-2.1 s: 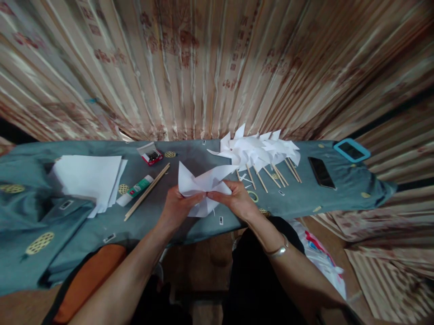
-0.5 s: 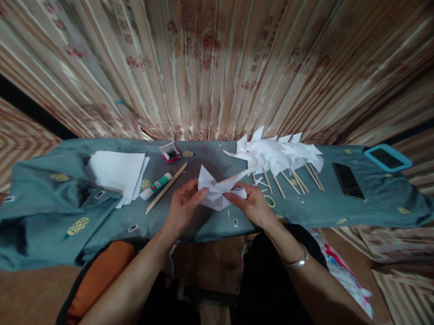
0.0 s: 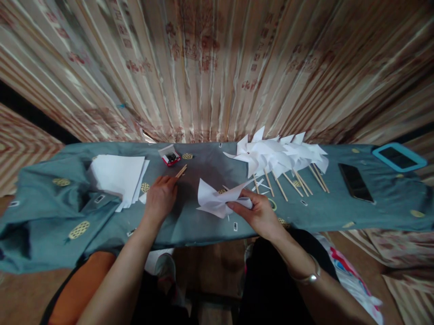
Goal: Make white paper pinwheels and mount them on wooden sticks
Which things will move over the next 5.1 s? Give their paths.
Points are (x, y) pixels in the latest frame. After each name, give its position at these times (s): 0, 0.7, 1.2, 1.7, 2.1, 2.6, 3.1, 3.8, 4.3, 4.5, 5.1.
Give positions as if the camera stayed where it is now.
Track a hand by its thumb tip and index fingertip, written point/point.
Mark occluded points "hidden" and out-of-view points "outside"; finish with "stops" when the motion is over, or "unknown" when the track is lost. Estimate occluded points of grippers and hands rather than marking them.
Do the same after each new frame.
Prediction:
white paper pinwheel: (221, 200) (230, 203) (238, 208) (247, 212) (252, 213) (256, 212) (257, 213) (255, 211) (253, 219) stops
wooden stick: (175, 179) (180, 184) (208, 196) (218, 201) (221, 203) (224, 207) (224, 208) (224, 209) (225, 213) (224, 216) (221, 220)
left hand: (175, 185)/(179, 180) (179, 185)/(179, 184) (210, 195)/(211, 195) (223, 204)/(225, 200) (222, 207)/(227, 202) (224, 208)/(230, 206) (224, 208)/(230, 206) (225, 208)/(231, 208) (217, 225)/(230, 212) (216, 230)/(230, 215) (208, 232)/(225, 216)
right hand: (228, 204)/(225, 201) (239, 207)/(237, 204) (246, 208)/(239, 205) (254, 210)/(246, 204) (262, 208)/(250, 203) (264, 209)/(254, 199) (265, 207)/(254, 201) (262, 207)/(253, 201) (263, 216)/(255, 210) (262, 220)/(255, 213) (258, 222)/(254, 202)

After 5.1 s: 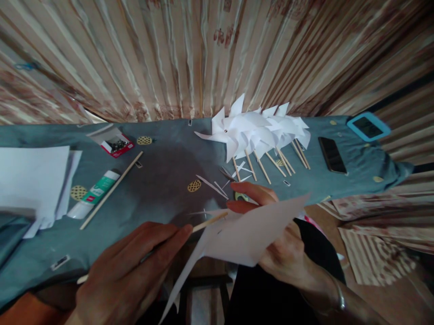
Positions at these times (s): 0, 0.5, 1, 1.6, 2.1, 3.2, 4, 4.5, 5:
white paper pinwheel: (228, 237) (222, 223) (202, 207) (195, 207) (194, 207) (192, 208) (183, 177) (165, 154) (155, 138)
wooden stick: (188, 232) (183, 226) (146, 239) (150, 231) hidden (150, 245) (153, 209) (150, 219) (166, 199)
left hand: (166, 257)/(189, 232) (171, 247)/(190, 224) (174, 225)/(183, 226) (171, 222)/(180, 219) (174, 226)/(181, 228) (173, 230)/(180, 231) (167, 209)/(172, 207) (166, 195)/(169, 187) (168, 182)/(170, 174)
right hand: (238, 231)/(228, 209) (230, 219)/(214, 213) (212, 205)/(206, 199) (205, 203)/(203, 200) (205, 204)/(209, 209) (202, 206)/(204, 212) (223, 167)/(218, 149) (193, 190)/(194, 187) (163, 233)/(169, 239)

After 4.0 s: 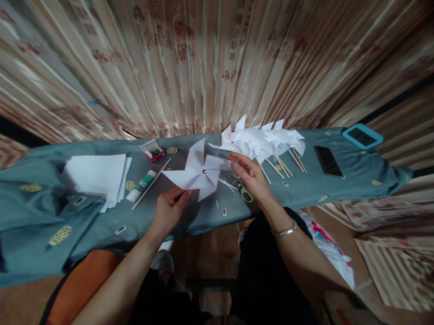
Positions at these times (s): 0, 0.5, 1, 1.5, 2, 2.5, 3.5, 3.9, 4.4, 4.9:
white paper pinwheel: (203, 172) (193, 155) (187, 146) (193, 143) (208, 151) (204, 148) (203, 148) (209, 151) (203, 148) (205, 148)
wooden stick: (183, 193) (184, 197) (192, 186) (197, 181) (204, 191) (202, 183) (201, 189) (204, 189) (202, 182) (202, 187)
left hand: (193, 193)/(195, 194) (195, 180)/(194, 178) (194, 174)/(195, 170) (201, 181)/(198, 177) (209, 188)/(205, 184) (206, 185)/(202, 181) stops
right hand: (230, 163)/(227, 154) (211, 179)/(210, 180) (190, 210)/(193, 215) (200, 197)/(205, 204) (227, 159)/(226, 147) (219, 164)/(221, 169) (227, 163)/(223, 171) (238, 153)/(237, 149) (226, 163)/(226, 167) (210, 184)/(206, 187)

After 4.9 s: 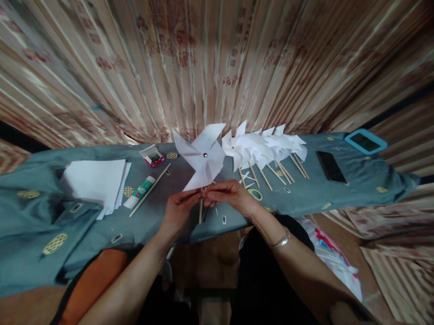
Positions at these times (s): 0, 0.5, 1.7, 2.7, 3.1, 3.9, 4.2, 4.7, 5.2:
white paper pinwheel: (205, 155) (206, 156) (208, 158) (205, 157) (206, 157) (212, 160) (212, 160) (206, 157) (214, 161)
left hand: (205, 194)/(204, 189) (205, 196)/(202, 191) (208, 197)/(206, 193) (205, 195)/(204, 190) (206, 196)/(203, 192) (210, 198)/(208, 193) (210, 198)/(209, 193) (209, 196)/(206, 190) (212, 201)/(208, 194)
right hand: (210, 193)/(206, 195) (229, 166)/(227, 160) (220, 176)/(218, 176) (223, 175)/(221, 182) (237, 163)/(234, 164) (227, 173)/(225, 174) (219, 178)/(219, 181) (221, 178)/(217, 185) (230, 168)/(228, 171)

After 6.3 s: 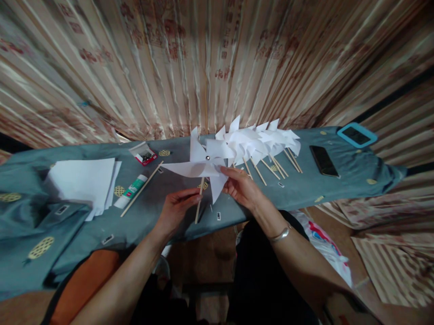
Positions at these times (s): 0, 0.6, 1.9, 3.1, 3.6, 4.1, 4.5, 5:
white paper pinwheel: (207, 159) (204, 156) (211, 157) (222, 167) (228, 175) (232, 181) (233, 185) (228, 189)
wooden stick: (201, 192) (199, 197) (202, 196) (202, 205) (203, 209) (204, 213) (205, 208) (204, 203)
left hand: (204, 196)/(202, 191) (204, 195)/(204, 190) (206, 198)/(204, 192) (207, 206)/(206, 200) (209, 209)/(207, 206) (210, 212)/(209, 209) (212, 210)/(212, 207) (204, 206)/(207, 202)
right hand: (219, 169)/(217, 172) (206, 182)/(207, 193) (232, 167)/(234, 174) (241, 155)/(236, 150) (240, 162)/(240, 156) (248, 164)/(245, 158) (250, 173)/(247, 163) (259, 184)/(249, 171)

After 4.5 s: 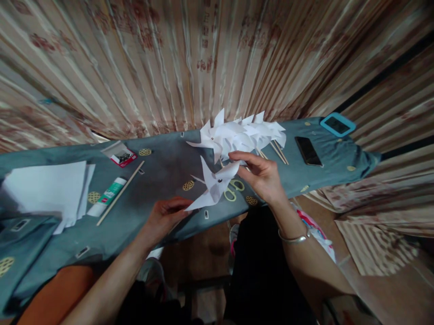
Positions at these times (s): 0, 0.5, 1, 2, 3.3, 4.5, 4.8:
white paper pinwheel: (217, 182) (211, 188) (213, 190) (215, 175) (209, 165) (192, 159) (189, 154)
wooden stick: (189, 209) (188, 204) (187, 199) (190, 198) (183, 197) stops
left hand: (196, 211)/(197, 208) (188, 207)/(191, 202) (182, 205)/(185, 202) (190, 203)/(191, 199) (189, 200)/(185, 189) (188, 196)/(188, 188) (186, 195)/(186, 188)
right hand: (233, 169)/(229, 159) (242, 180)/(230, 168) (232, 194)/(223, 179) (237, 173)/(234, 165) (232, 168)/(230, 166) (192, 180)/(193, 182) (181, 186)/(182, 188)

